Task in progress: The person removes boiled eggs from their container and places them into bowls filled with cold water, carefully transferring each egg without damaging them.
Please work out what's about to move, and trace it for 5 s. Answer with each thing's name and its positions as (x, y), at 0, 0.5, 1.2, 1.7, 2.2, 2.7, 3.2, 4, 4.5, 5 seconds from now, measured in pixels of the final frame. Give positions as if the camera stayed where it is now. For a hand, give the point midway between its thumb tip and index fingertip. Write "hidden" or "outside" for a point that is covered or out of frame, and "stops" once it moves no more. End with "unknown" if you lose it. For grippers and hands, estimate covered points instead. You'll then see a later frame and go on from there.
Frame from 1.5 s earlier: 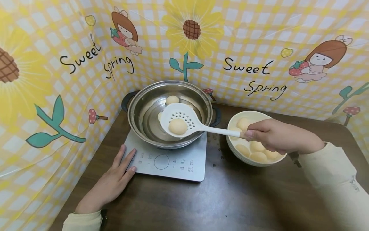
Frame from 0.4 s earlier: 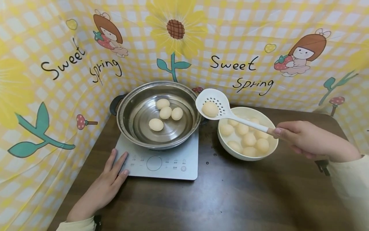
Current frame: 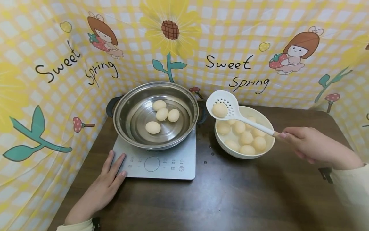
white slotted spoon: (238, 116) (253, 128) (262, 114) (235, 106) (196, 116) (193, 115) (188, 123) (178, 129) stops
pale boiled egg: (219, 110) (234, 125) (229, 134) stops
pale boiled egg: (174, 116) (174, 116) (174, 116) (174, 116) (172, 123) (171, 129) (171, 135) (155, 138) (158, 137) (158, 133)
right hand: (272, 138) (287, 149) (298, 143) (275, 136) (236, 130) (227, 127) (229, 132) (216, 136) (216, 135) (218, 133)

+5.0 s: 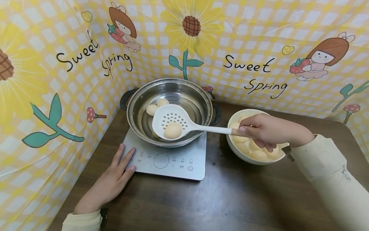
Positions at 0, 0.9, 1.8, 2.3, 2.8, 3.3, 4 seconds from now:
white slotted spoon: (194, 126) (229, 118) (272, 137) (274, 141) (281, 132) (302, 113) (262, 103)
pale boiled egg: (172, 131) (208, 116) (254, 130) (257, 125) (258, 125) (253, 131) (253, 131)
right hand: (234, 135) (271, 134) (315, 157) (307, 165) (312, 166) (336, 155) (289, 139)

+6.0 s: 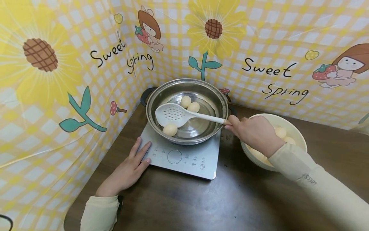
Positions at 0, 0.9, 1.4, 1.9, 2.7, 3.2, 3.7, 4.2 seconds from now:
white slotted spoon: (190, 115) (195, 124) (197, 125) (224, 115) (289, 131) (307, 117) (296, 128) (287, 107)
pale boiled egg: (170, 130) (176, 133) (176, 129) (206, 114) (266, 127) (263, 135) stops
right hand: (225, 124) (233, 132) (236, 133) (265, 132) (332, 162) (346, 153) (338, 159) (326, 145)

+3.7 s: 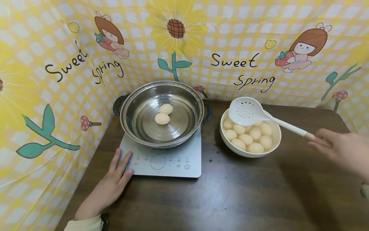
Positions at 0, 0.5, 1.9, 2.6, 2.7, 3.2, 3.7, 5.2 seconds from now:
white slotted spoon: (266, 116) (254, 97) (189, 99) (192, 110) (193, 112) (190, 122) (181, 126) (228, 115)
pale boiled egg: (166, 109) (166, 109) (167, 115) (183, 127) (183, 129) (172, 137) (164, 137) (211, 111)
right hand: (304, 140) (292, 128) (222, 107) (236, 116) (237, 118) (233, 127) (221, 130) (271, 132)

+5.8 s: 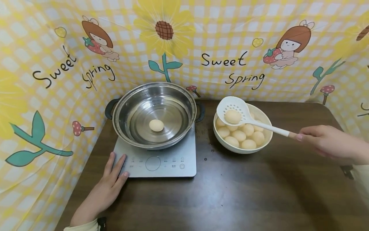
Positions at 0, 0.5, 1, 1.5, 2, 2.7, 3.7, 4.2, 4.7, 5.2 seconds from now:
white slotted spoon: (250, 120) (268, 117) (267, 105) (226, 103) (182, 108) (172, 122) (174, 129) (184, 121) (232, 112) (266, 108)
pale boiled egg: (232, 116) (247, 121) (243, 126) stops
pale boiled egg: (156, 125) (156, 125) (156, 125) (156, 125) (156, 125) (156, 138) (152, 138) (162, 124) (213, 111) (245, 107)
right hand: (288, 139) (302, 141) (302, 134) (261, 127) (219, 126) (213, 133) (211, 134) (223, 126) (276, 125) (300, 129)

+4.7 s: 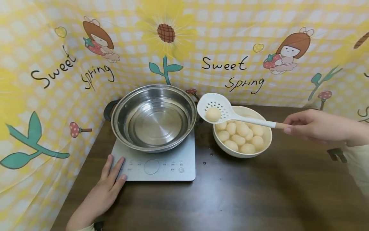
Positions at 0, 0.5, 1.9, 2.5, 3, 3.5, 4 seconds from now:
white slotted spoon: (233, 116) (266, 113) (259, 101) (235, 94) (289, 115) (285, 129) hidden
pale boiled egg: (213, 114) (245, 111) (242, 114) stops
right hand: (276, 130) (299, 134) (287, 134) (256, 131) (301, 147) (293, 155) unknown

